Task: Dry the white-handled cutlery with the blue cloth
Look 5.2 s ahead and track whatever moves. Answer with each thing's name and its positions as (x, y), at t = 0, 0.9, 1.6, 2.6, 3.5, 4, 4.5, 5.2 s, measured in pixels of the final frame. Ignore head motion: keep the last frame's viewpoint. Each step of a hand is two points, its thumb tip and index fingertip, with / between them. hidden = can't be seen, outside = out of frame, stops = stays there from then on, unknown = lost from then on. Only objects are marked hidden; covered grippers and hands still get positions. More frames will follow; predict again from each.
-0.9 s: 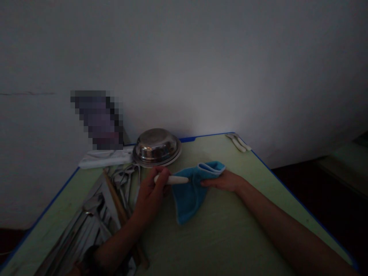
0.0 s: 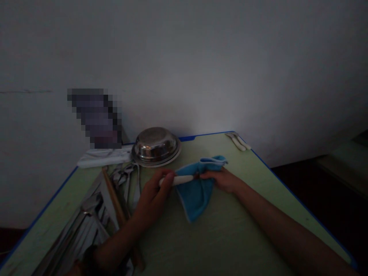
white-handled fork: (187, 179) (188, 169) (186, 174) (186, 180) (181, 174) (182, 168) (178, 164) (182, 168)
blue cloth: (198, 185) (200, 162) (195, 160) (194, 160) (192, 166) (197, 164) (197, 159) (205, 156)
left hand: (172, 176)/(176, 180) (178, 178)/(180, 188) (180, 183)/(183, 181) (125, 145)/(116, 136) (170, 189)/(178, 183) (165, 178)/(168, 170) (164, 176)/(166, 165) (169, 179)/(170, 171)
right hand: (198, 175)/(194, 175) (211, 153)/(204, 155) (197, 161)/(196, 158) (195, 160)/(194, 156) (190, 173)/(187, 161) (198, 164)/(196, 156) (200, 166)/(199, 157) (213, 143)/(197, 150)

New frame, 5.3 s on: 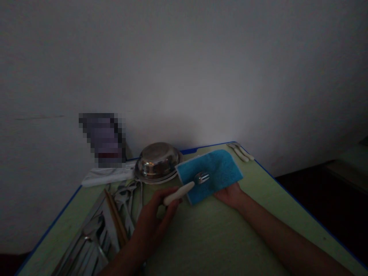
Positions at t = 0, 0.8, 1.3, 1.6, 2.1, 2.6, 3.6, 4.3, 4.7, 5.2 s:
white-handled fork: (187, 188) (184, 194) (184, 191) (188, 189) (189, 189) stops
blue cloth: (210, 175) (200, 191) (200, 192) (201, 186) stops
left hand: (175, 201)/(176, 191) (176, 202)/(178, 192) (171, 198)/(172, 187) (170, 199)/(175, 188) (166, 201)/(167, 198) (167, 201)/(169, 200) (168, 203)/(168, 199) (167, 203)/(167, 201) (167, 204)/(168, 202) (167, 203)/(169, 204)
right hand: (215, 163)/(202, 171) (200, 183)/(196, 180) (200, 182)/(196, 180) (203, 174)/(199, 175) stops

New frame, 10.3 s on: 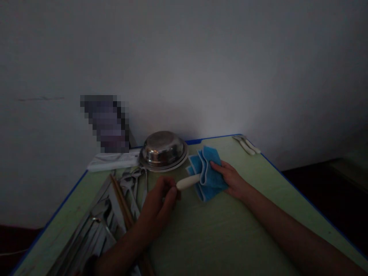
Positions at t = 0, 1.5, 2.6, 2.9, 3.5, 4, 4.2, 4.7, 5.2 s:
left hand: (174, 188)/(175, 192) (177, 191)/(178, 198) (178, 190)/(179, 201) (178, 189)/(176, 204) stops

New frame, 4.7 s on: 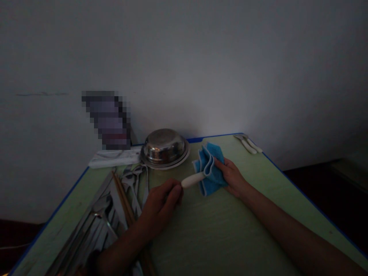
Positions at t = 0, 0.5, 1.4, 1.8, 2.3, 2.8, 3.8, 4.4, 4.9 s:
white-handled fork: (198, 177) (197, 178) (192, 183) (190, 181) (197, 185) (200, 181) stops
blue cloth: (210, 168) (209, 169) (207, 177) (206, 172) (207, 171) (211, 163) (206, 166) stops
left hand: (179, 186)/(179, 202) (181, 186)/(180, 202) (189, 188)/(186, 197) (186, 187)/(184, 193) (190, 195)/(183, 209) (191, 195)/(187, 209) (197, 204)/(191, 212) (198, 204)/(188, 214) (195, 204)/(186, 217)
right hand: (212, 158)/(209, 160) (212, 159)/(207, 161) (208, 163)/(208, 173) (209, 163)/(203, 164) (209, 162)/(207, 171) (224, 149)/(209, 153) (207, 168)/(203, 165) (209, 161)/(207, 162) (209, 163)/(205, 163)

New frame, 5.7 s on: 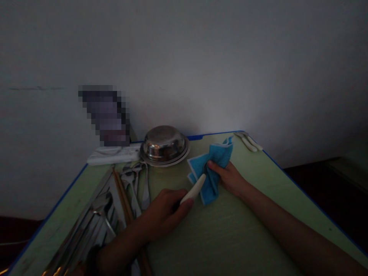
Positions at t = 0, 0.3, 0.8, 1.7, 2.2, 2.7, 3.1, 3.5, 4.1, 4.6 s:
white-handled fork: (200, 182) (190, 171) (194, 174) (200, 182) (200, 180) (198, 184) (197, 195) (195, 195) (182, 181) (188, 193)
blue cloth: (210, 169) (212, 158) (202, 162) (204, 174) (204, 174) (204, 178) (203, 180) (202, 175) (204, 167) (205, 168)
left hand: (193, 202)/(184, 215) (184, 186)/(178, 206) (187, 191)/(182, 207) (195, 198)/(191, 210) (191, 193)/(190, 204) (192, 196)/(187, 209) (197, 204)/(184, 215) (192, 207)/(190, 210) (191, 188)/(182, 171) (187, 185)/(177, 165)
right hand: (209, 163)/(206, 162) (217, 153)/(212, 152) (212, 161)/(213, 155) (209, 160)/(204, 163) (206, 166)/(203, 163) (208, 162)/(204, 167) (204, 175)/(201, 173) (208, 162)/(204, 164) (219, 158)/(215, 155) (222, 157)/(219, 158)

